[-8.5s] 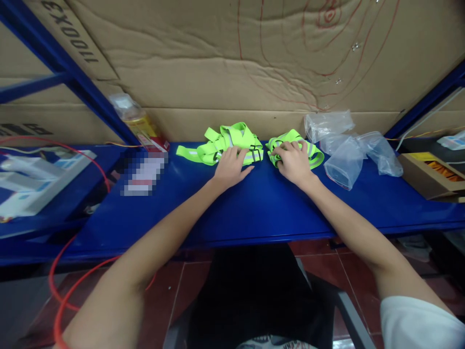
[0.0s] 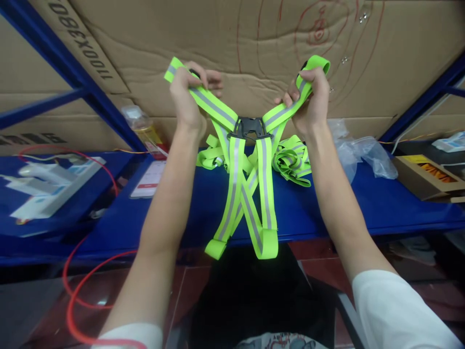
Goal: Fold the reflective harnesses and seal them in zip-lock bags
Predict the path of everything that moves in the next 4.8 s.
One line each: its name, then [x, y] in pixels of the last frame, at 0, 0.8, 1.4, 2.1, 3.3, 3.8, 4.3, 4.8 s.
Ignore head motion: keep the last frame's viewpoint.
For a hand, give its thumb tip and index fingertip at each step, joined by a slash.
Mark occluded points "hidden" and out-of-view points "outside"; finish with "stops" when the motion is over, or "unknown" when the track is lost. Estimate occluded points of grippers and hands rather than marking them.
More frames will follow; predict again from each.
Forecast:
neon green reflective harness: [249, 160] [252, 167] [255, 174] [247, 191] [249, 195] [251, 194] [253, 193] [249, 190]
left hand: [203, 66]/[205, 90] [242, 98]/[251, 97] [258, 101]/[260, 104] [255, 154]/[244, 149] [247, 150]/[244, 151] [247, 157]/[246, 153] [245, 152]/[248, 133] [243, 152]/[248, 146]
right hand: [298, 63]/[305, 91] [285, 69]/[279, 104] [283, 71]/[264, 105] [258, 143]/[255, 142] [254, 158]/[257, 153] [254, 162]/[254, 149] [257, 152]/[261, 147] [258, 153]/[254, 148]

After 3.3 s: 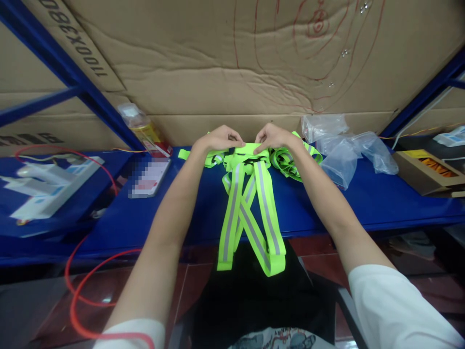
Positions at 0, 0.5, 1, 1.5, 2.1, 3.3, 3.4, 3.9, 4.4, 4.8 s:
neon green reflective harness: [248, 192] [251, 191] [252, 191] [249, 187] [250, 190] [251, 191] [252, 191] [253, 188] [255, 187] [254, 180]
left hand: [246, 147]/[243, 148] [246, 154]/[245, 150] [244, 149]/[247, 130] [242, 149]/[247, 143] [238, 168]/[243, 154] [240, 165]/[241, 158] [237, 167]/[241, 158] [243, 168]/[240, 152] [247, 174]/[244, 159] [246, 167]/[242, 146]
right hand: [253, 156]/[256, 150] [253, 159]/[253, 146] [256, 149]/[260, 144] [257, 150]/[253, 145] [256, 169]/[250, 162] [255, 173]/[253, 159] [255, 173]/[253, 160] [255, 173]/[252, 157] [256, 177]/[255, 155] [260, 166]/[255, 151]

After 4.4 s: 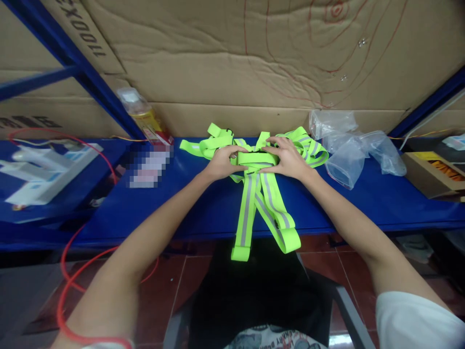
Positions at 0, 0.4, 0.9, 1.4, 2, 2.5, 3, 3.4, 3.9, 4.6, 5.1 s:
neon green reflective harness: [258, 182] [258, 175] [259, 169] [257, 169] [256, 169] [256, 176] [256, 172] [257, 170] [255, 169] [254, 180] [253, 178]
left hand: [250, 169]/[248, 153] [250, 162]/[247, 139] [259, 168]/[253, 140] [256, 167]/[250, 147] [255, 162]/[249, 154] [251, 160]/[251, 154] [252, 170]/[250, 147] [253, 176]/[254, 148] [253, 170]/[254, 150] [252, 184]/[258, 167] [248, 189]/[257, 165]
right hand: [259, 173]/[259, 150] [264, 161]/[260, 146] [261, 154]/[265, 137] [261, 166]/[261, 138] [260, 159]/[264, 137] [261, 161]/[265, 152] [264, 174]/[259, 155] [260, 173]/[256, 155] [259, 172]/[258, 160] [264, 181]/[258, 176] [258, 188]/[257, 169]

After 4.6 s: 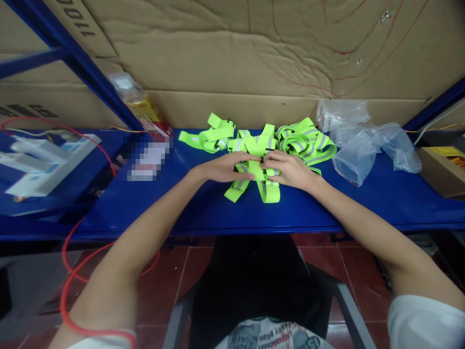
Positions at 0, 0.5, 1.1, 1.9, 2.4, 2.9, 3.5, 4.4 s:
neon green reflective harness: [256, 174] [255, 173] [252, 164] [256, 168] [255, 168] [259, 164] [257, 152] [259, 152]
clear zip-lock bag: [343, 112] [343, 112] [343, 112] [343, 112] [343, 112] [343, 112] [345, 113] [276, 127]
left hand: [254, 178]/[261, 160] [249, 184]/[259, 158] [250, 173]/[251, 162] [248, 185]/[255, 159] [258, 188]/[260, 158] [260, 178]/[255, 158] [258, 167]/[249, 149] [267, 164]/[256, 145]
right hand: [267, 176]/[261, 170] [260, 183]/[260, 163] [265, 171]/[258, 160] [269, 176]/[257, 156] [274, 170]/[252, 156] [268, 181]/[264, 138] [317, 133]/[321, 122] [285, 146]/[277, 126]

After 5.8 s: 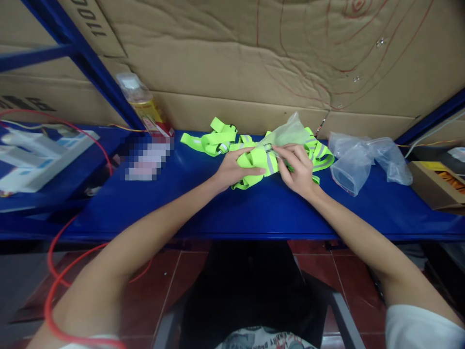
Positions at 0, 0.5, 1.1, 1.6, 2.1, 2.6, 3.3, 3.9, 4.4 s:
neon green reflective harness: [258, 162] [254, 153] [259, 153] [266, 158] [273, 158] [275, 155] [282, 153] [262, 154] [262, 155]
clear zip-lock bag: [288, 134] [274, 126] [293, 128] [289, 138] [299, 142] [293, 142] [290, 143] [262, 147] [261, 151]
left hand: [267, 172]/[260, 151] [263, 163]/[252, 142] [267, 169]/[254, 149] [270, 173]/[257, 151] [269, 169]/[254, 151] [268, 167]/[252, 156] [269, 173]/[259, 157] [259, 165]/[263, 146] [264, 174]/[258, 143]
right hand: [280, 159]/[270, 145] [278, 157]/[277, 143] [279, 152]/[273, 157] [267, 161]/[267, 152] [276, 148]/[274, 144] [270, 157]/[270, 145] [276, 152]/[271, 148] [266, 159]/[266, 158] [268, 163]/[272, 155]

